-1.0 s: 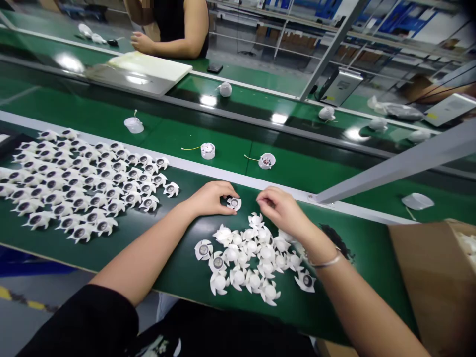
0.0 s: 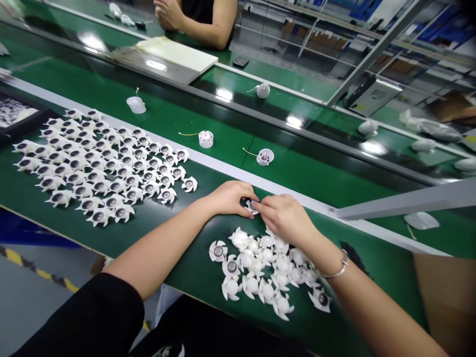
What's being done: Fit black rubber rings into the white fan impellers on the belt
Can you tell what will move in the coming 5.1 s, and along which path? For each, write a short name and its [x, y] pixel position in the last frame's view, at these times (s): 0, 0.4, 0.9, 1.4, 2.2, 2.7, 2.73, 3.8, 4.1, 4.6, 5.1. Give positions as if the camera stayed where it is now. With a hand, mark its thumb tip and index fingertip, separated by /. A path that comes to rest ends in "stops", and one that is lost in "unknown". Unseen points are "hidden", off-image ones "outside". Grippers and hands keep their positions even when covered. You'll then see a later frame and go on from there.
white fan impeller: [272, 228] [272, 228] [272, 228] [272, 228] [272, 228] [279, 222] [279, 221] [289, 211] [286, 210] stops
white round fan housing with wire: [266, 157] [252, 155] [264, 196] [256, 201] [209, 131] stops
left hand: [254, 218]/[259, 204] [254, 216]/[264, 197] [255, 181]/[252, 183] [257, 195]/[257, 188] [267, 216]/[275, 210] [278, 222]/[288, 222] [279, 220]/[288, 219] [292, 214]/[293, 205] [287, 219]/[292, 207] [284, 216]/[287, 207] [283, 215]/[289, 205]
right hand: [263, 207]/[255, 203] [253, 159]/[245, 153] [266, 205]/[266, 198] [254, 209]/[257, 206] [350, 238]/[349, 226] [350, 283]/[344, 279] [348, 282]/[342, 278] [340, 277]/[336, 275] [344, 255]/[338, 256] [290, 208]/[286, 209] [291, 215]/[284, 211]

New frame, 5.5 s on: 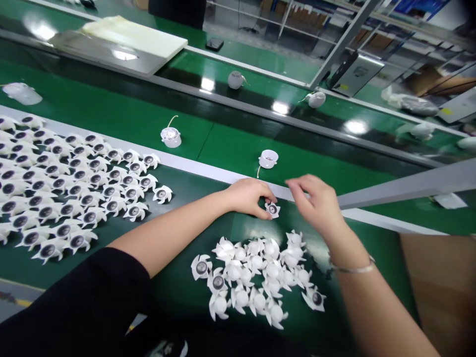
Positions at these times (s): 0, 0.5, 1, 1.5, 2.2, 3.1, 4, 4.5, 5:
white fan impeller: [272, 246] [272, 246] [272, 246] [272, 246] [272, 246] [275, 217] [273, 216] [277, 217] [276, 214]
white round fan housing with wire: [269, 159] [293, 168] [310, 201] [286, 197] [177, 131] stops
left hand: [270, 218]/[276, 205] [270, 217]/[277, 204] [279, 198]/[280, 187] [276, 201]/[281, 194] [286, 248]/[293, 228] [275, 224]/[278, 217] [270, 223]/[272, 212] [272, 223]/[283, 216] [270, 222]/[285, 208]
right hand: [289, 188]/[281, 184] [289, 175]/[293, 159] [306, 213]/[310, 204] [279, 216]/[275, 211] [357, 243]/[358, 229] [326, 264]/[322, 267] [281, 219]/[279, 222] [306, 218]/[299, 211] unknown

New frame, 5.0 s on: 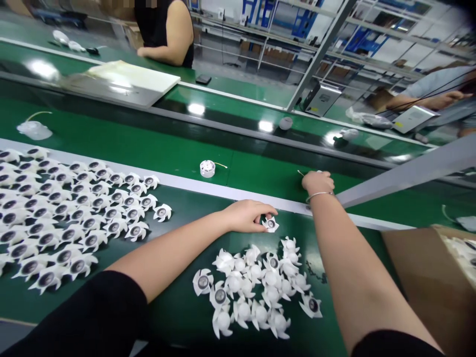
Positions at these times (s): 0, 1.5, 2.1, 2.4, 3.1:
left hand: [265, 231]/[277, 217] [269, 195]/[264, 191] [265, 199]/[260, 193] [256, 199]/[251, 194] [252, 189]/[252, 189]

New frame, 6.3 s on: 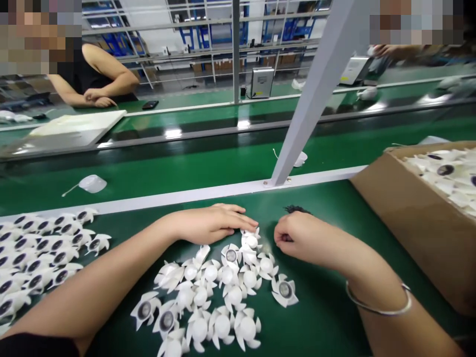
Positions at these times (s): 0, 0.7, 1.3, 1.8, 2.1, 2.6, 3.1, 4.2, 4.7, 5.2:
white fan impeller: [249, 241] [240, 218] [231, 220] [229, 223] [228, 223] [230, 221] [231, 220] [230, 223] [221, 207] [192, 216]
white fan impeller: [251, 232] [253, 217] stops
left hand: [235, 231]/[262, 234] [236, 220]/[246, 217] [231, 232]/[238, 212] [228, 231]/[232, 219] [228, 231]/[232, 219] [228, 230]/[233, 218] [228, 228]/[234, 216] [222, 217]/[220, 219] [224, 219]/[225, 211] [195, 210]/[197, 205]
right hand: [287, 242]/[287, 253] [287, 239]/[288, 249] [279, 231]/[279, 237] [235, 224]/[236, 225] [235, 224]/[235, 226] [233, 219]/[237, 224] [233, 213]/[237, 214] [279, 242]/[275, 245] [277, 240]/[278, 244] [278, 241]/[279, 243]

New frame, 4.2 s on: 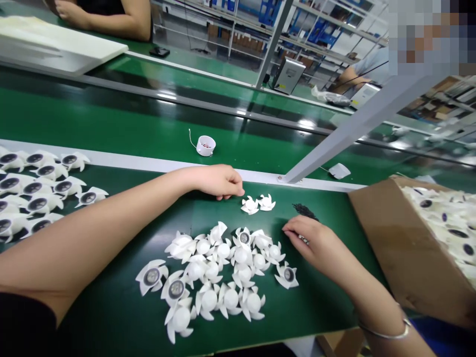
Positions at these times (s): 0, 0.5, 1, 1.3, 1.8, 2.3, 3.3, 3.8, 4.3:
white fan impeller: [250, 205] [245, 188] [210, 190] [208, 190] [208, 190] [208, 189] [207, 191] [207, 191] [205, 187]
white round fan housing with wire: [206, 146] [206, 146] [206, 146] [206, 146] [206, 146] [206, 146] [206, 146] [206, 146] [52, 117]
left hand: [244, 198]/[238, 199] [249, 200]/[245, 193] [217, 184]/[214, 180] [215, 203]/[218, 185] [213, 204]/[218, 185] [211, 205]/[217, 185] [210, 204]/[210, 190] [210, 206]/[216, 185] [204, 205]/[213, 183]
right hand: [290, 231]/[283, 233] [287, 230]/[285, 233] [286, 231]/[284, 233] [290, 231]/[286, 231] [287, 227]/[285, 229] [282, 228]/[279, 228] [204, 194]/[210, 193] [143, 132]/[143, 132] [68, 127]/[41, 109]

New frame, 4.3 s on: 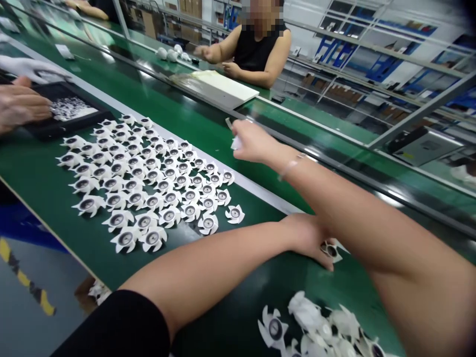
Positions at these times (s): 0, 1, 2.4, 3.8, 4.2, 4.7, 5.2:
white round fan housing with wire: [238, 144] [380, 264] [305, 187] stops
white round fan housing with wire: outside outside outside [267, 169] [367, 259] [352, 271] [355, 269]
left hand: [333, 272]/[339, 248] [351, 248]/[342, 241] [333, 286]/[339, 263] [335, 283]/[337, 260] [334, 262]/[342, 245] [360, 266]/[345, 254] [359, 262]/[346, 248]
right hand: [239, 151]/[234, 137] [347, 264]/[346, 260] [369, 287]/[365, 290] [259, 173]/[257, 164] [371, 271]/[372, 259] [355, 283]/[349, 272] [360, 282]/[352, 274]

